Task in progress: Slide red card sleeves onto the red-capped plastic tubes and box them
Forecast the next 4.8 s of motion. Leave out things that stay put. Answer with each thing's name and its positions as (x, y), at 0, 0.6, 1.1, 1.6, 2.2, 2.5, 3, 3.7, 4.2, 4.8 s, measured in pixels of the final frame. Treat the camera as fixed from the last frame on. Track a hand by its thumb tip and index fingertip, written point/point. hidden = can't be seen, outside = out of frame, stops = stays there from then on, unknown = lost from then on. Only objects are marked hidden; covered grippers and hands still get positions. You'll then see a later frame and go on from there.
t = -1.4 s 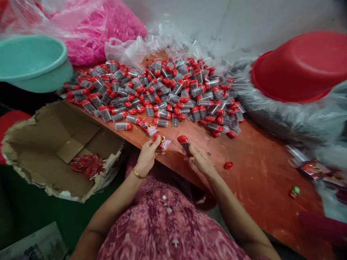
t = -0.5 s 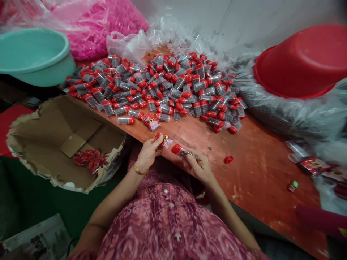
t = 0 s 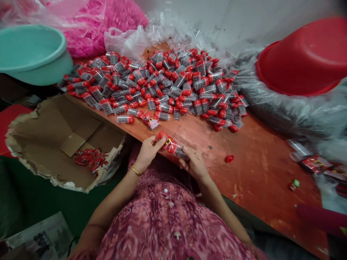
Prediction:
red-capped clear tube: (178, 151) (168, 142) (170, 138) (166, 137) (168, 136) (170, 141) (162, 142) (155, 142) (85, 155) hidden
red printed card sleeve: (167, 142) (162, 135) (167, 133) (165, 134) (167, 131) (169, 138) (160, 139) (154, 140) (85, 154) hidden
red-capped clear tube: (163, 116) (163, 116) (163, 116) (163, 116) (163, 116) (163, 116) (163, 116) (163, 116) (163, 117) (172, 128)
left hand: (168, 138)/(167, 142) (168, 140)/(169, 146) (172, 141)/(170, 145) (173, 141)/(172, 148) (170, 143)/(173, 149) (173, 143)/(176, 149) (170, 141)/(175, 149) (161, 144)/(164, 151) (92, 153)/(88, 151) (154, 126)/(156, 125)
right hand: (183, 147)/(179, 156) (177, 144)/(171, 154) (178, 146)/(171, 147) (174, 147)/(170, 159) (176, 146)/(172, 156) (175, 148)/(172, 160) (166, 143)/(165, 154) (157, 152)/(160, 161) (164, 122)/(162, 114) (176, 134)/(175, 127)

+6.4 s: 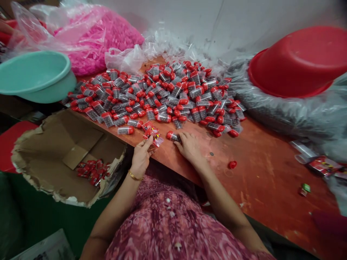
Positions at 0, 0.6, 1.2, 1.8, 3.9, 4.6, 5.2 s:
red-capped clear tube: (173, 136) (174, 156) (174, 157) (172, 155) (90, 161) hidden hidden
red printed card sleeve: (156, 142) (163, 145) (162, 148) (161, 146) (90, 160) hidden hidden
red-capped clear tube: hidden hidden hidden hidden (217, 126) (196, 140) (199, 142)
left hand: (154, 136)/(153, 139) (161, 140)/(160, 144) (160, 143)/(159, 147) (169, 148)/(166, 149) (102, 158)/(95, 157) (153, 136)/(155, 132) (155, 138)/(150, 126)
right hand: (177, 141)/(178, 136) (180, 157)/(179, 162) (181, 158)/(177, 162) (179, 155)/(175, 159) (213, 130)/(213, 125) (194, 141)/(198, 135) (157, 134)/(158, 136)

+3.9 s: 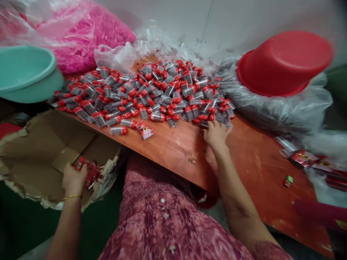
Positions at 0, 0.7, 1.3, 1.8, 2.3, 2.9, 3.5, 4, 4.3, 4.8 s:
red-capped clear tube: (209, 125) (189, 139) (192, 140) (192, 140) (192, 140) (192, 141) (176, 155) (174, 154) (170, 150) (166, 148)
red printed card sleeve: hidden hidden hidden (156, 130) (158, 141) (160, 143) (161, 145) (160, 144) (161, 143) (158, 143)
left hand: (93, 160)/(86, 160) (147, 136)/(148, 132) (149, 138)/(144, 125) (151, 138)/(146, 128) (165, 142)/(162, 143) (166, 140)/(162, 145) (167, 144)/(163, 149) (170, 147)/(166, 147) (171, 145)/(170, 148) (170, 149)/(168, 149)
right hand: (205, 128)/(205, 123) (187, 140)/(191, 134) (151, 133)/(152, 136) (160, 128)/(158, 135) (164, 143)/(164, 152) (193, 143)/(189, 141) (182, 162)/(174, 150) (178, 160)/(172, 149) (173, 157)/(172, 144) (174, 153)/(172, 157)

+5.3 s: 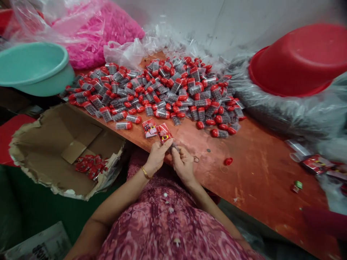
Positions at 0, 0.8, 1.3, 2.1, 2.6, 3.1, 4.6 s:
red-capped clear tube: (168, 139) (158, 140) (119, 139) hidden hidden hidden hidden
red printed card sleeve: (164, 133) (155, 134) (117, 137) hidden hidden hidden hidden
red-capped clear tube: (220, 134) (220, 134) (220, 134) (183, 139) (186, 140) (186, 140) (178, 150)
left hand: (172, 139)/(174, 142) (164, 136)/(166, 137) (129, 136)/(129, 137) (156, 133)/(156, 127) (158, 133)/(160, 126) (170, 136)/(169, 136) (168, 136)/(165, 141)
right hand: (173, 149)/(171, 152) (166, 150)/(164, 155) (193, 134)/(189, 135) (183, 144)/(185, 137) (160, 131)/(158, 131) (172, 135)/(171, 144) (179, 153)/(178, 149)

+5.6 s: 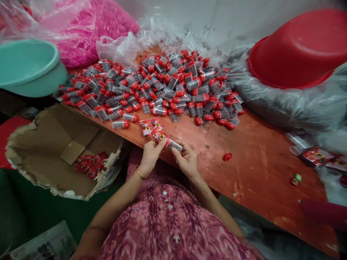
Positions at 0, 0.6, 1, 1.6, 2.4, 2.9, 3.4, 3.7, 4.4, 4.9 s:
red-capped clear tube: (173, 145) (171, 142) (169, 143) (168, 141) (162, 144) (144, 143) (81, 158) hidden hidden hidden
red printed card sleeve: (159, 136) (162, 135) (162, 135) (161, 135) (158, 139) (142, 141) (81, 158) hidden hidden hidden
red-capped clear tube: (197, 116) (197, 116) (197, 116) (197, 116) (197, 116) (197, 116) (198, 124) (186, 135) (192, 140) (192, 140)
red printed card sleeve: hidden hidden hidden hidden hidden hidden hidden hidden (164, 120) (152, 122)
left hand: (167, 138)/(166, 141) (169, 141)/(168, 146) (162, 140)/(167, 148) (172, 141)/(171, 142) (165, 141)/(167, 148) (152, 144)/(154, 147) (89, 150)/(83, 146) (153, 132)/(151, 122) (152, 130)/(149, 121) (148, 131)/(146, 123)
right hand: (172, 148)/(172, 144) (169, 147)/(169, 143) (169, 146)/(169, 143) (167, 148)/(167, 143) (165, 153)/(170, 146) (145, 153)/(150, 147) (197, 127)/(195, 124) (182, 135)/(184, 132) (166, 120)/(164, 124) (157, 121)/(155, 121)

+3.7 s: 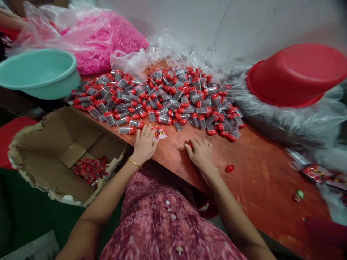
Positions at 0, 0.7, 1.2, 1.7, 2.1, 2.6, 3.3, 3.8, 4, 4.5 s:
red-capped clear tube: (190, 144) (196, 149) (196, 149) (196, 149) (196, 149) (197, 148) (182, 161) (185, 165) (183, 163) (183, 163)
red printed card sleeve: hidden (169, 128) (157, 129) (165, 139) (167, 144) (168, 148) (168, 149) (169, 150) (171, 152) (172, 152)
left hand: (159, 139)/(156, 129) (157, 137)/(154, 128) (153, 138)/(151, 130) (165, 137)/(167, 142) (171, 140)/(167, 143) (171, 139)/(166, 144) (172, 139)/(169, 146) (173, 141)/(170, 149) (175, 143)/(172, 151) (175, 144)/(173, 152)
right hand: (186, 144)/(188, 141) (171, 128)/(169, 132) (162, 129)/(160, 128) (170, 137)/(173, 148) (177, 144)/(174, 153) (197, 151)/(195, 148) (186, 161)/(181, 163) (190, 164)/(184, 167) (187, 161)/(183, 164) (187, 162)/(182, 165)

